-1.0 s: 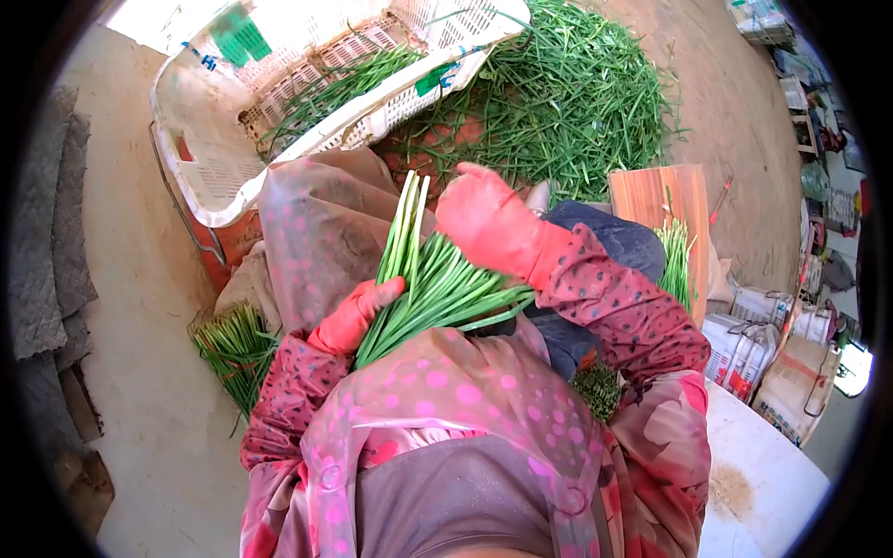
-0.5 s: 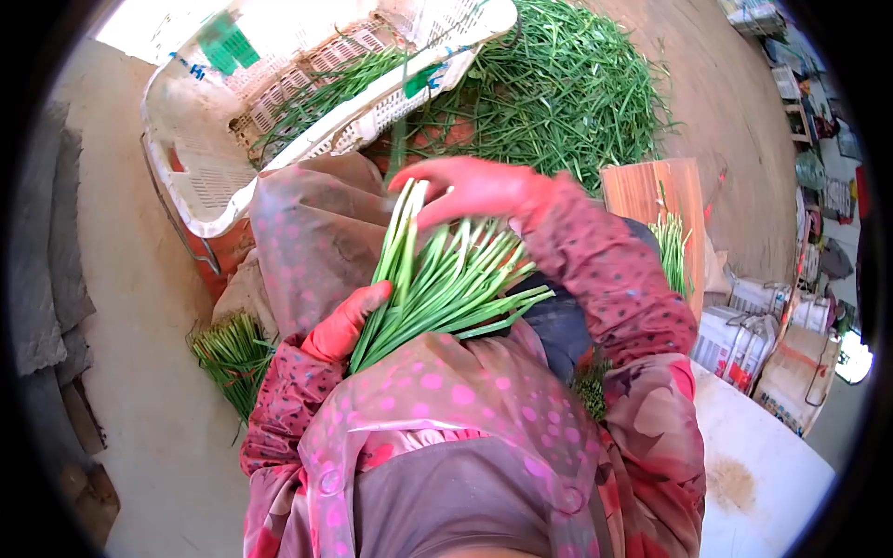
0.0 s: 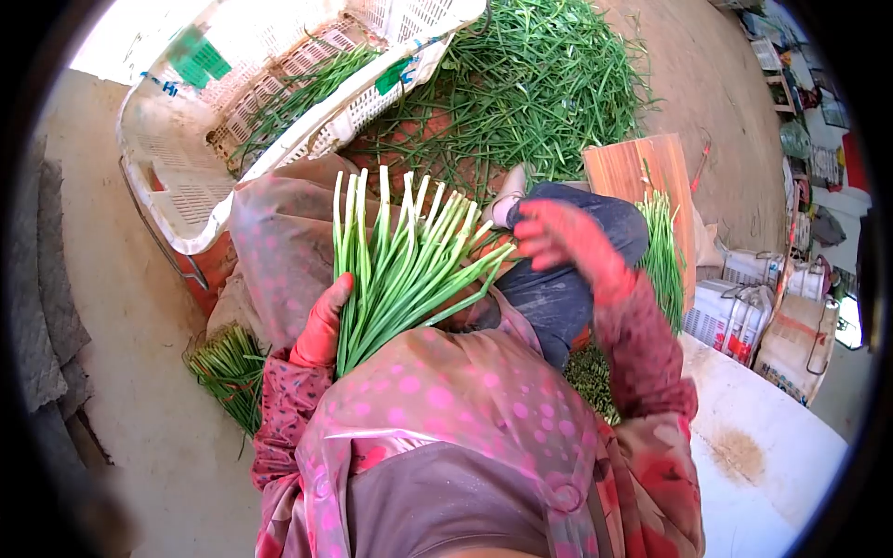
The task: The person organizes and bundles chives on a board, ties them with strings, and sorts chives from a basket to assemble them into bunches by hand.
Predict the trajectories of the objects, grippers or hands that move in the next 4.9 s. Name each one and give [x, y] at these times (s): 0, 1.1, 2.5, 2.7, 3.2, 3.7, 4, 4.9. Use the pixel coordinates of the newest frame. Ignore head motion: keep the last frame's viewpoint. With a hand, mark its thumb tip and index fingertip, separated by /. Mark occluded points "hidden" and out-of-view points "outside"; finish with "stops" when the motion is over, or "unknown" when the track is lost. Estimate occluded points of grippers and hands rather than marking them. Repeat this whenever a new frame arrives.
bunch of green chives with pale stems: [398, 283] [422, 289] [514, 130] [513, 91] [443, 130] [500, 155] [474, 219] [745, 83]
left hand: [346, 276]/[386, 272] [399, 326]/[408, 294] [366, 263]/[363, 222] [318, 166]/[301, 132] [535, 184]/[521, 179] [497, 250]/[472, 209] [540, 181]/[548, 67] unknown
right hand: [538, 203]/[518, 208] [465, 208]/[462, 197] [666, 8]/[649, 1] outside [508, 61]/[521, 57] [527, 90]/[538, 84] [487, 69]/[495, 47] [653, 184]/[799, 143]

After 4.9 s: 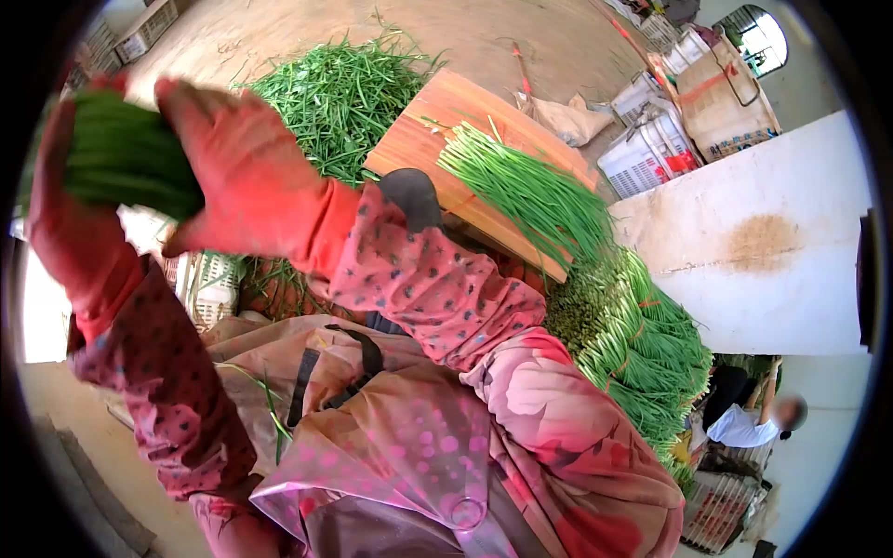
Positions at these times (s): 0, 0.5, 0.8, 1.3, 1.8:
bunch of green chives with pale stems: [128, 153] [601, 161] [578, 246] [577, 239] [511, 179]
left hand: [60, 145]/[75, 98] [495, 85]/[494, 72] [478, 129]/[490, 125] [470, 130]/[474, 129] [390, 119]/[388, 108]
right hand: [182, 224]/[197, 67] [580, 164]/[587, 146] [557, 261]/[560, 248] [560, 244]/[569, 230] [511, 189]/[518, 155]

